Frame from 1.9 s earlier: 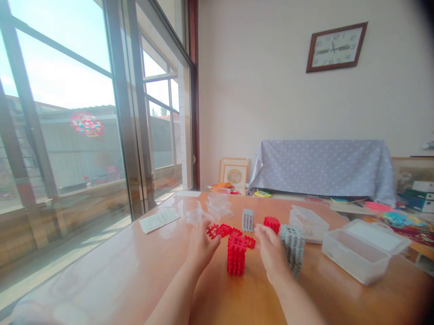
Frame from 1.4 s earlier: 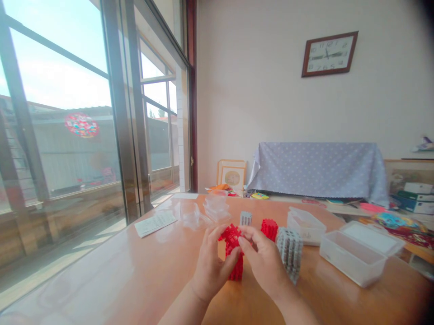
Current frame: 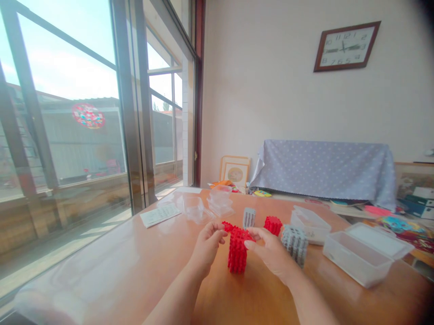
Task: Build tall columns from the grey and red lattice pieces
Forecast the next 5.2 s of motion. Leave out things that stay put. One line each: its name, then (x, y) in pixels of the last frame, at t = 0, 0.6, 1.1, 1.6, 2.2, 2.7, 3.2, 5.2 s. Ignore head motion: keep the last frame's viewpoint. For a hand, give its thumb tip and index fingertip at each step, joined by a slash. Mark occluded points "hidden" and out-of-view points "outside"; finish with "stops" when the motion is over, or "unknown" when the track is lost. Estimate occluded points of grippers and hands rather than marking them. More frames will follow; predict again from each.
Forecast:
left hand: (226, 233)/(225, 231) (232, 242)/(233, 231) (232, 241)/(233, 232) (239, 255)/(238, 230) (239, 252)/(240, 236) (223, 237)/(227, 229) (214, 239)/(220, 229) (236, 237)/(237, 230)
right hand: (247, 242)/(246, 231) (252, 251)/(252, 251) (250, 248)/(248, 247) (247, 238)/(244, 226) (245, 239)/(241, 228) (255, 239)/(251, 230) unknown

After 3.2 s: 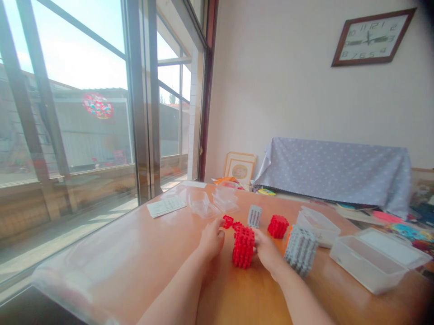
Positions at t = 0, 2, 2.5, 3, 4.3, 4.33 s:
red lattice piece: hidden hidden hidden (210, 232) (232, 223) (233, 225)
left hand: (220, 233)/(225, 224) (242, 233)/(243, 226) (230, 241)/(229, 240) (210, 234)/(211, 227) (231, 224)/(232, 215) (232, 226)/(233, 215)

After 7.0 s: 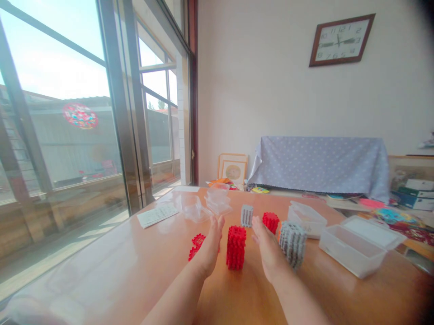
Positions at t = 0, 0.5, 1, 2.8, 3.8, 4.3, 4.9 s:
left hand: (214, 221)/(225, 217) (220, 222)/(229, 219) (221, 223)/(228, 219) (224, 225)/(236, 226) (221, 225)/(231, 222) (219, 225)/(224, 219) (214, 220)/(217, 220)
right hand: (258, 221)/(253, 216) (249, 226)/(240, 222) (253, 226)/(243, 222) (247, 229)/(231, 230) (248, 227)/(243, 222) (249, 228)/(247, 221) (257, 226)/(251, 220)

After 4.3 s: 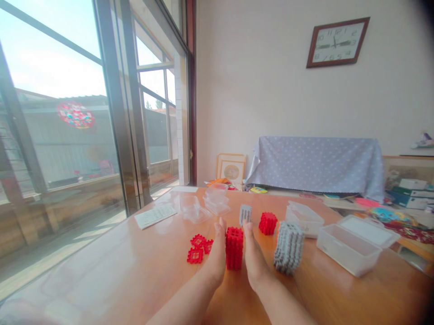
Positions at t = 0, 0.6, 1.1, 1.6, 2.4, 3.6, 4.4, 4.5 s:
red lattice piece: (209, 246) (209, 246) (212, 246) (211, 233) (224, 228) (234, 230) hidden hidden
red lattice piece: (198, 241) (198, 241) (198, 241) (198, 241) (198, 241) (198, 241) (198, 229) (198, 227)
left hand: (218, 225)/(223, 220) (212, 221)/(215, 220) (211, 253)/(212, 249) (211, 232)/(209, 240) (216, 224)/(217, 232) (204, 227)/(202, 230) unknown
right hand: (248, 228)/(245, 221) (255, 226)/(250, 220) (261, 225)/(254, 221) (262, 224)/(255, 219) (235, 239)/(237, 217) (243, 236)/(242, 225) (255, 222)/(250, 220) (256, 222)/(251, 219)

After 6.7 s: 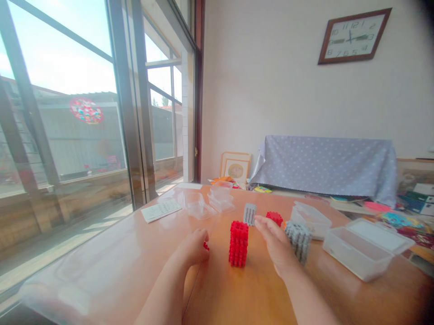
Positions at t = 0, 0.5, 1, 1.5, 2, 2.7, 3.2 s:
red lattice piece: (205, 246) (215, 225) (220, 223) (231, 225) (228, 227) (227, 242) (242, 223)
left hand: (205, 254)/(207, 245) (210, 216)/(218, 216) (213, 219)/(218, 212) (225, 232)/(227, 215) (222, 224)/(225, 218) (227, 230)/(223, 227) (210, 213)/(218, 218)
right hand: (258, 221)/(255, 217) (251, 229)/(253, 217) (232, 243)/(235, 238) (236, 238)/(243, 224) (242, 235)/(242, 230) (236, 253)/(230, 230) (247, 230)/(249, 217)

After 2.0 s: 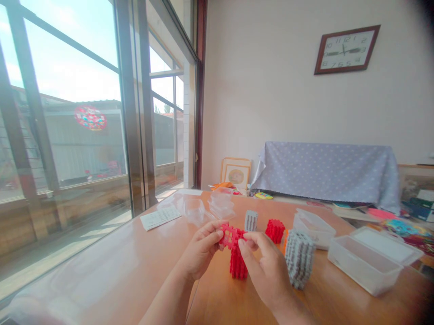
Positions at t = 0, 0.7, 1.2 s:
red lattice piece: (229, 237) (228, 253) (243, 232)
left hand: (222, 233)/(225, 227) (228, 239)/(224, 236) (211, 221)/(219, 226)
right hand: (243, 245)/(244, 240) (237, 264)/(231, 240) (249, 240)/(250, 226)

